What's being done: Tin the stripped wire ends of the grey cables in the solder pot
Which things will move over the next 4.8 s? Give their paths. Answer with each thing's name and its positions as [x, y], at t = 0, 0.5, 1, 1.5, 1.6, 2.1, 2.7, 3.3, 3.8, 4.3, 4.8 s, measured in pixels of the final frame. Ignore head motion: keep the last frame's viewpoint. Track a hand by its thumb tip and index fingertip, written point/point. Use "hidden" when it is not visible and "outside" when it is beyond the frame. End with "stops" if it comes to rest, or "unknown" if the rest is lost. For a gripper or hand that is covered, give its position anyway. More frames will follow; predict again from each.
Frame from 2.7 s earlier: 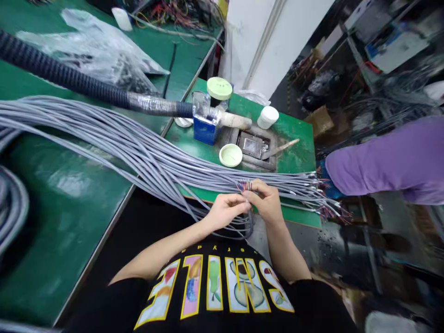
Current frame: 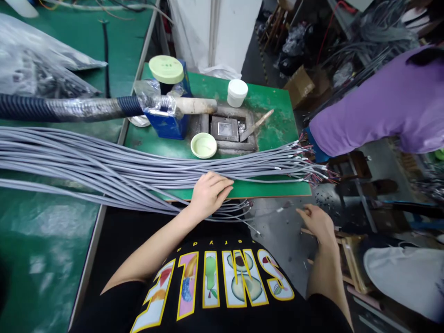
grey cable with stripped wire ends: hidden hidden [274, 195] [240, 210] [241, 208] [238, 202] [239, 200] [242, 199] [239, 203] [248, 202] [245, 209]
left hand: [232, 188]/[235, 183] [214, 165]/[212, 163] [211, 199]/[213, 194] [231, 188]/[227, 198] [238, 194]/[232, 202] [234, 183]/[229, 183] [230, 188]/[228, 187] [231, 193]/[229, 191] [230, 191]/[235, 185] [240, 191]/[235, 193] [240, 187]/[238, 191]
right hand: [297, 208]/[301, 212] [229, 222]/[222, 218] [326, 171]/[307, 159] [243, 223]/[237, 221] [238, 213]/[237, 213] [236, 202]/[231, 206] [237, 198]/[232, 204] [240, 198]/[236, 204] [237, 205]/[234, 211] [232, 203]/[238, 186] [244, 186]/[237, 182]

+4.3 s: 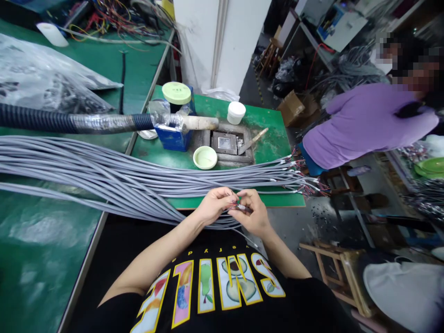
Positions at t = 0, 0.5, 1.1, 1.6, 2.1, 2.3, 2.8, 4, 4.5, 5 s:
grey cable with stripped wire ends: [246, 210] [243, 217] [237, 211] [239, 202] [245, 195] [243, 196] [243, 196] [251, 191] [244, 196] [251, 191]
left hand: [238, 199]/[233, 201] [239, 195]/[236, 200] [226, 193]/[223, 196] [211, 190]/[211, 186] [198, 189]/[200, 188] stops
right hand: [231, 211]/[237, 195] [242, 195]/[236, 191] [232, 193]/[227, 194] [234, 176]/[230, 180] [209, 151]/[216, 157] [204, 155]/[207, 159] [205, 154]/[209, 157] [226, 139]/[232, 146] [203, 156]/[208, 159] [225, 139]/[229, 144]

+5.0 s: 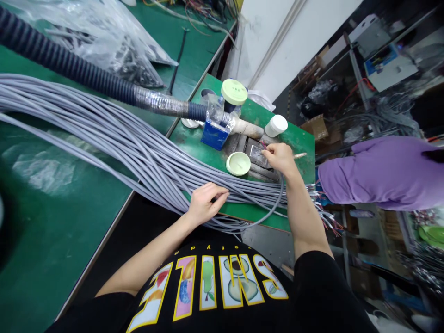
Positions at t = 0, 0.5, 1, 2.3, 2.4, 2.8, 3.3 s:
grey cable with stripped wire ends: [273, 210] [274, 210] [275, 220] [266, 227] [266, 228] [263, 230] [255, 227]
left hand: [227, 195]/[228, 194] [227, 194]/[229, 194] [234, 194]/[235, 193] [261, 206]/[260, 207] [265, 213]/[263, 214] [263, 218]/[265, 217] [255, 212]/[256, 212]
right hand: [263, 151]/[265, 157] [264, 153]/[264, 156] [265, 171]/[270, 183] [265, 205]/[262, 205] [259, 204]/[259, 200] [265, 196]/[261, 204] [312, 198]/[305, 201]

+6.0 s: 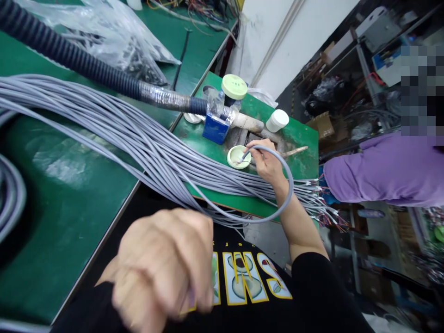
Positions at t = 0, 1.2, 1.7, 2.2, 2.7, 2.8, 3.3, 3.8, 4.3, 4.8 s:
grey cable with stripped wire ends: [284, 205] [292, 188] [285, 178] [300, 237] [269, 231] [266, 229] [255, 223] [255, 223] [254, 223] [263, 231]
right hand: [252, 149]/[246, 149] [287, 128]/[279, 129] [277, 126]/[272, 129] [282, 178]/[276, 175] [270, 220]/[261, 214] [268, 216]/[260, 214] [254, 223]/[252, 234] [254, 225]/[251, 235] [254, 226]/[251, 236] [264, 234]/[265, 248]

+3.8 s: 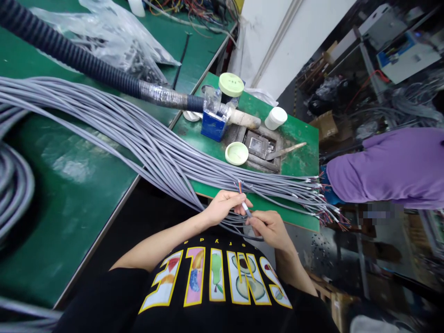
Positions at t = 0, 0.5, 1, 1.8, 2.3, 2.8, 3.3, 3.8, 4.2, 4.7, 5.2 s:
grey cable with stripped wire ends: [250, 216] [249, 217] [258, 225] hidden hidden hidden hidden hidden hidden hidden hidden
grey cable with stripped wire ends: hidden hidden hidden [288, 217] [256, 217] [259, 213] [254, 221] [255, 220] [255, 219] [255, 221] [263, 211]
left hand: [248, 195]/[251, 207] [248, 197]/[251, 206] [258, 210]/[257, 211] [256, 208]/[257, 205] [257, 208]/[253, 208] [256, 195]/[254, 198] [257, 199]/[252, 204] [253, 205]/[258, 203] [256, 197]/[251, 204] [252, 209]/[250, 208] [262, 202]/[254, 199]
right hand: [249, 219]/[247, 230] [249, 220]/[247, 230] [260, 228]/[261, 243] [337, 222]/[325, 207] [249, 215]/[245, 223] [260, 211]/[251, 218] [253, 216]/[246, 229] [254, 216]/[247, 230] [251, 214]/[247, 229] [251, 215]/[247, 229] [246, 208]/[256, 193]

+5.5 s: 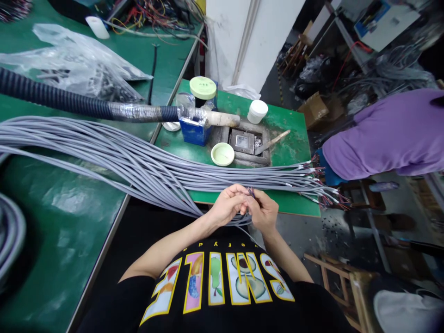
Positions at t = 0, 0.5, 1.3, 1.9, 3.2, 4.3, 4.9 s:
grey cable with stripped wire ends: [250, 213] [251, 214] [248, 213] [253, 194] [263, 185] [253, 192] [260, 187]
left hand: [250, 196]/[245, 195] [248, 193]/[244, 194] [232, 184]/[231, 185] [204, 179]/[206, 177] stops
right hand: [247, 197]/[243, 191] [248, 198]/[243, 198] [241, 182]/[242, 189] [222, 150]/[226, 155] [248, 137]/[251, 139] [220, 153]/[224, 157] [247, 137]/[249, 143]

